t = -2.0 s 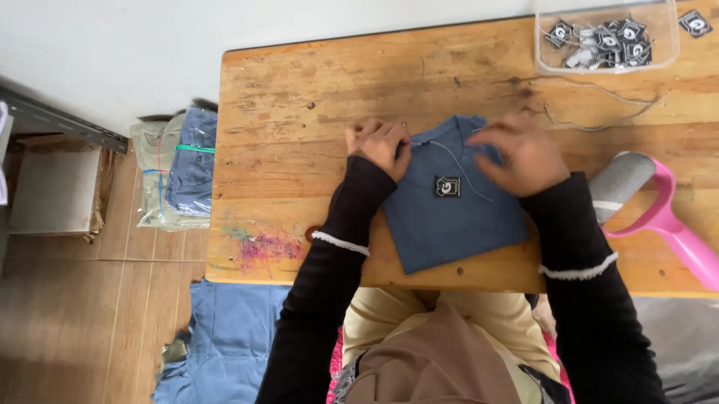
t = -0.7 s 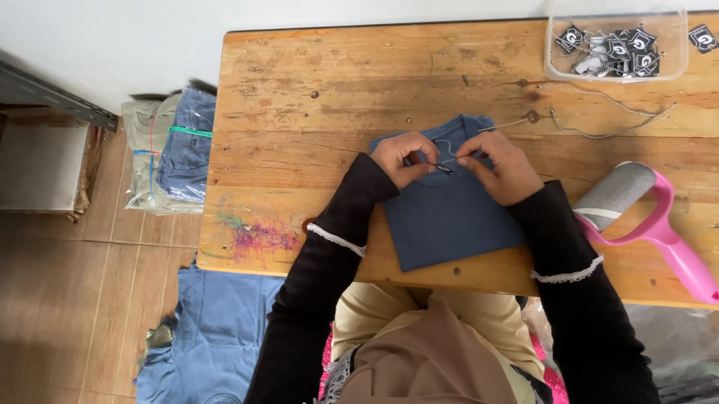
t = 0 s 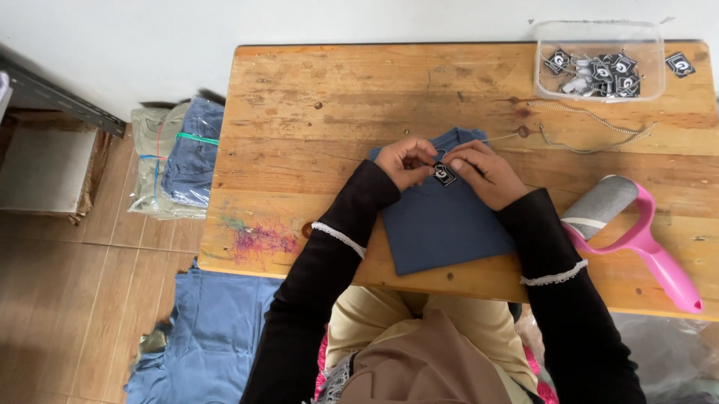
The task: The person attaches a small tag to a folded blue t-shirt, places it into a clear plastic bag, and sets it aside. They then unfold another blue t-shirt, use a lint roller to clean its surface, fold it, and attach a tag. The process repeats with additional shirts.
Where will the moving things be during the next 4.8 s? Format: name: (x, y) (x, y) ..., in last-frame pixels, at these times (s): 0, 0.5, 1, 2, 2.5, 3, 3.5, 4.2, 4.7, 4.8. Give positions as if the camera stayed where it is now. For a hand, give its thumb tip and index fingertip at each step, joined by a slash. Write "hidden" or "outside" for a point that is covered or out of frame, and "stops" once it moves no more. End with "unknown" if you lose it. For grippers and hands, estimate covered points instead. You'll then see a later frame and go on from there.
small black tag with string: (444, 174) (442, 173) (440, 168) (439, 168) (442, 164) (449, 163) (437, 166) (446, 165) (452, 163) (454, 163)
left hand: (433, 170)/(435, 154) (432, 167)/(432, 156) (432, 164)/(429, 157) (434, 166)/(435, 157) (438, 162)/(438, 156) (430, 163)/(427, 159) (422, 160)/(415, 157) (426, 145)/(419, 148) (427, 152)/(432, 146) (426, 157)/(433, 145)
right hand: (453, 160)/(447, 160) (453, 170)/(444, 161) (453, 167)/(447, 163) (448, 163)/(445, 156) (448, 165)/(445, 158) (455, 164)/(456, 146) (430, 170)/(431, 163) (439, 163)/(440, 158) (432, 156)/(431, 153) (433, 153)/(431, 151)

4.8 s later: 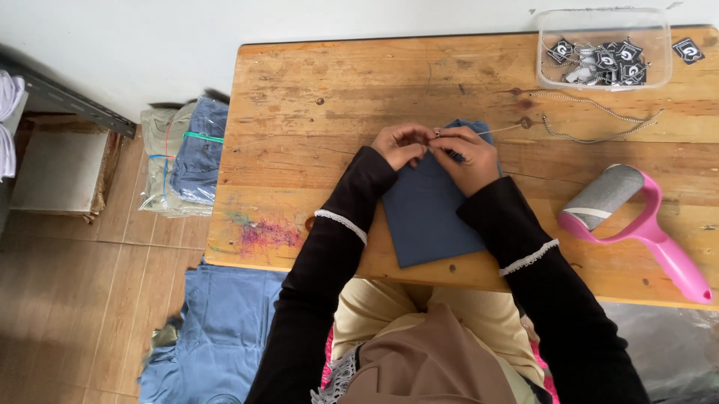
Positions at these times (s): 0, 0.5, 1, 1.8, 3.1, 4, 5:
small black tag with string: (453, 154) (455, 149) (451, 150) (446, 152) hidden (444, 152) (437, 153)

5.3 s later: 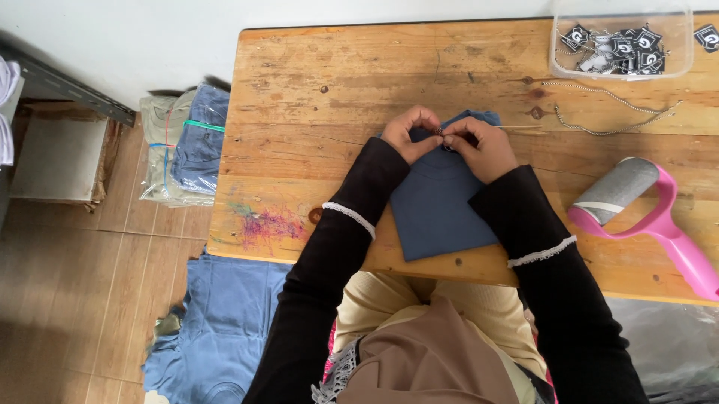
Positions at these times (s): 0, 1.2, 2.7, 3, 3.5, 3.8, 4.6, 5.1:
folded blue t-shirt: (448, 191) (449, 185) (462, 196) stops
small black tag with string: (448, 145) (446, 136) (464, 162) stops
clear plastic bag: hidden hidden (666, 335) outside outside outside outside (352, 187)
left hand: (445, 140)/(441, 125) (448, 207)/(432, 152) (582, 360)/(591, 332) (670, 361)/(651, 344) (697, 354)/(689, 359) (621, 327)/(629, 330) (546, 395)/(597, 350) (321, 241)/(321, 222)
right hand: (444, 137)/(444, 134) (446, 147)/(445, 126) outside/(674, 388) outside outside outside outside (362, 260)/(364, 227)

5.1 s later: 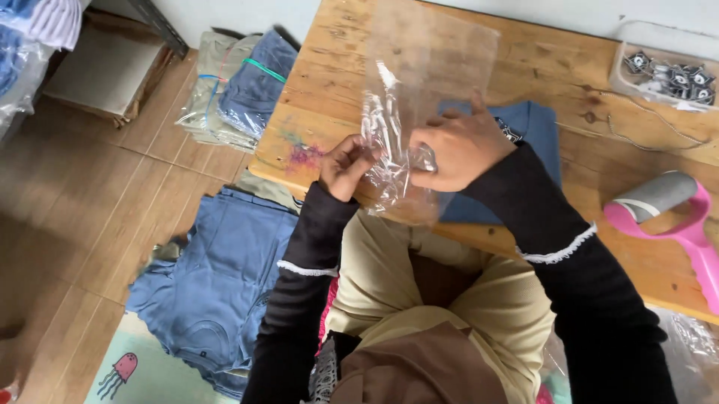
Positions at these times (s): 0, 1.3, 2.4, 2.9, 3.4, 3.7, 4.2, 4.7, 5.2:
folded blue t-shirt: (500, 163) (500, 163) (507, 156) (536, 114) (432, 147) (435, 149) (448, 133) (589, 167) (610, 287)
small black tag with string: (509, 135) (509, 135) (521, 125) (552, 83) hidden hidden hidden hidden hidden
clear plastic bag: (418, 112) (430, 141) (425, 144) (437, 143) (446, 147) stops
left hand: (377, 153)/(379, 139) (396, 185)/(395, 190) (400, 204)/(394, 140) (419, 205)/(412, 142) (374, 131)/(377, 111) (401, 157)/(388, 127) (435, 140)/(440, 132) (444, 253)/(445, 215) (441, 217)/(437, 214)
right hand: (413, 175)/(423, 146) (584, 121)/(594, 118) (521, 126)/(542, 87) (556, 80)/(569, 71) (467, 174)/(467, 159) (475, 149)/(496, 136) (465, 139)/(473, 121) (616, 198)/(634, 170) (642, 336)/(670, 308)

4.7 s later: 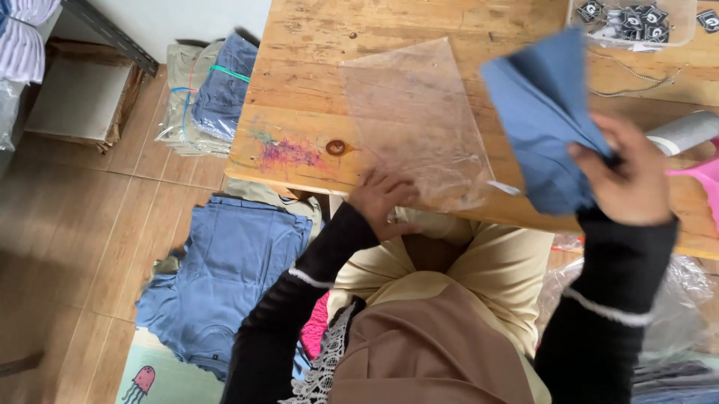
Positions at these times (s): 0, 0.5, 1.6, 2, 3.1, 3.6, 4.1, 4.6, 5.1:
folded blue t-shirt: (548, 121) (583, 235) (461, 241) (545, 224) (524, 204) (556, 170) (483, 157) (472, 165) (481, 166)
clear plastic bag: (416, 126) (414, 123) (428, 117) (456, 124) (508, 96) (608, 104) (448, 113) (455, 126) (458, 131)
left hand: (420, 225)/(418, 189) (415, 191)/(411, 189) (432, 165)/(429, 162) (471, 176)/(468, 176) (576, 209)/(576, 202) (550, 133)/(567, 102) (479, 198)/(476, 200) (454, 213)/(443, 211) (447, 209)/(444, 212)
right hand: (573, 147)/(585, 117) (613, 277)/(635, 245) (495, 250)/(487, 237) (590, 255)/(599, 237) (557, 237)/(566, 219) (582, 209)/(602, 193) (498, 174)/(516, 137) (493, 203)/(494, 179) (479, 202)/(474, 179)

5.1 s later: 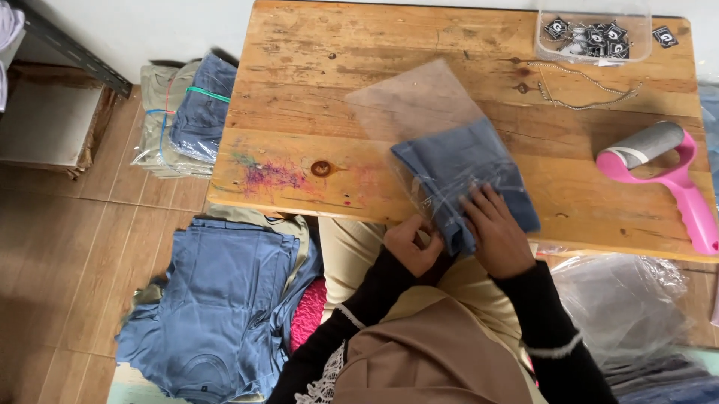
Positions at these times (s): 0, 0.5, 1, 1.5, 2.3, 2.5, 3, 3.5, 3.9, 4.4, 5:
folded blue t-shirt: (463, 185) (399, 153) (339, 120) (345, 122) (354, 125) (353, 123) (356, 128) (360, 128) (376, 114) (375, 120) (375, 120)
clear plastic bag: (438, 151) (383, 140) (346, 123) (360, 130) (365, 136) (365, 134) (366, 135) (378, 142) (395, 133) (391, 140) (392, 143)
left hand: (434, 231)/(430, 235) (407, 216)/(387, 216) (376, 197)/(369, 192) (350, 156)/(338, 123) (386, 183)/(367, 167) (381, 176)/(372, 169) (373, 166)/(367, 162) (387, 163)/(373, 123) (398, 170)/(399, 128) (394, 182)/(397, 149) (398, 189)/(399, 149)
right hand: (463, 223)/(458, 200) (401, 203)/(388, 169) (340, 162)/(326, 128) (407, 181)/(393, 148) (404, 164)/(404, 160) (408, 166)/(407, 165) (405, 180)/(409, 173) (421, 174)/(417, 166) (455, 225)/(449, 197) (396, 238)/(391, 229) (416, 236)/(414, 232)

